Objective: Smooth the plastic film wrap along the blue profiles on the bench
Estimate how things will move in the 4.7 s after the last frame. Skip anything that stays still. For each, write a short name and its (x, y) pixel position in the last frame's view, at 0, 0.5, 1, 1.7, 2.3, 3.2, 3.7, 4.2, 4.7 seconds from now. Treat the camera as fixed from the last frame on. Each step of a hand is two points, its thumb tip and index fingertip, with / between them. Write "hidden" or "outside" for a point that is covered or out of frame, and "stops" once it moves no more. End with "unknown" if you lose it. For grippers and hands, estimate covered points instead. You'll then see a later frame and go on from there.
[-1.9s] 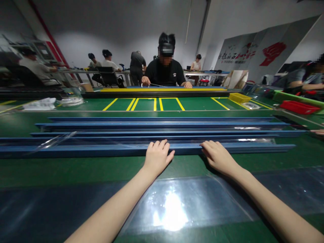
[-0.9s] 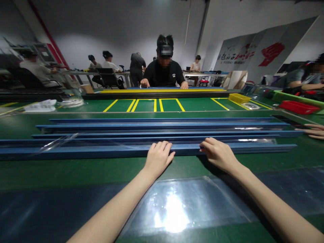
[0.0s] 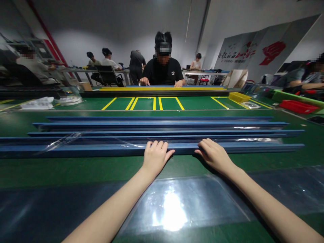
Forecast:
long blue profile with plastic film: (148, 148) (149, 148) (152, 148) (159, 147) (164, 147) stops
left hand: (173, 151)/(166, 149) (173, 151)/(170, 145) (173, 151)/(167, 148) (173, 151)/(169, 143) (174, 151)/(166, 148) stops
right hand: (196, 150)/(198, 150) (202, 148)/(206, 150) (200, 151)/(200, 149) (201, 148)/(203, 150) (209, 148)/(212, 149) stops

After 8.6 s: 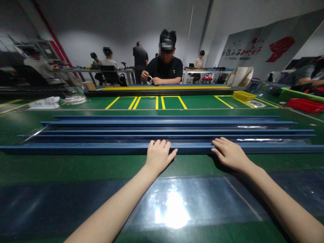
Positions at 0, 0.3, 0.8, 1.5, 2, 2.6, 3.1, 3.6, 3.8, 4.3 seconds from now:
long blue profile with plastic film: (168, 146) (168, 146) (168, 146) (168, 146) (169, 146) (171, 145) (172, 146) (184, 146) stops
left hand: (176, 149)/(169, 149) (176, 150)/(169, 148) (176, 149)/(169, 149) (176, 150)/(169, 149) (176, 149)/(169, 148) (175, 149)/(169, 148) (175, 149)/(171, 145) (178, 151)/(174, 143) (177, 150)/(170, 146) (176, 150)/(168, 149)
right hand: (212, 149)/(213, 150) (212, 149)/(213, 150) (211, 148)/(213, 150) (202, 150)/(200, 148) (191, 152)/(187, 146) (188, 152)/(186, 143) (188, 147)/(191, 148) (211, 147)/(213, 148) stops

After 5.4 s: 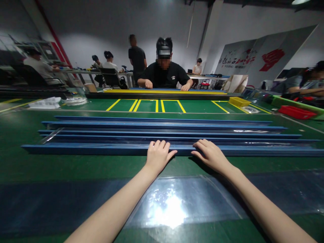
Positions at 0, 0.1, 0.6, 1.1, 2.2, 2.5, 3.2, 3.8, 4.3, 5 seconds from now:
long blue profile with plastic film: (182, 148) (183, 148) (186, 148) (190, 148) stops
right hand: (192, 152)/(194, 149) (191, 152)/(191, 150) (193, 149)/(195, 152) (205, 150)/(207, 152) (199, 153)/(198, 149) (199, 153)/(198, 149) (199, 153)/(198, 149) (200, 154)/(198, 147) (200, 150)/(204, 152) (199, 151)/(201, 151)

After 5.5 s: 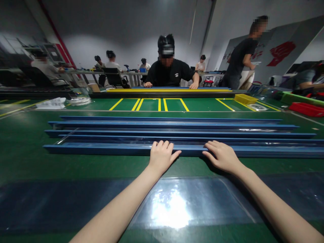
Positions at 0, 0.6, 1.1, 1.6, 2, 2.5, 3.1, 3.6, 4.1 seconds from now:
long blue profile with plastic film: (193, 148) (194, 148) (192, 148) (191, 148) (185, 147) (182, 147) (181, 152) stops
left hand: (180, 151)/(171, 150) (180, 151)/(170, 150) (179, 151)/(169, 149) (160, 152)/(152, 147) (157, 153)/(148, 148) (157, 152)/(148, 148) (159, 158)/(151, 154) stops
right hand: (203, 152)/(206, 152) (203, 151)/(205, 151) (203, 151)/(203, 150) (201, 151)/(200, 150) (181, 151)/(186, 153) (173, 151)/(179, 154) (179, 156)/(186, 160) (179, 155)/(186, 158) (180, 155)/(179, 155)

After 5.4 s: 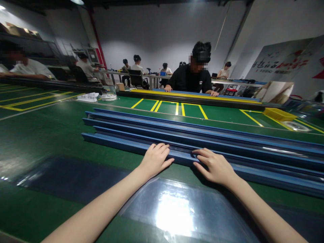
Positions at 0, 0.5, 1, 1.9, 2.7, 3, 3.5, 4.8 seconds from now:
left hand: (173, 159)/(169, 153) (173, 159)/(169, 153) (173, 159)/(169, 153) (174, 159)/(170, 154) (174, 159)/(168, 154) (173, 159)/(166, 153) (164, 155)/(160, 153) (164, 156)/(157, 153)

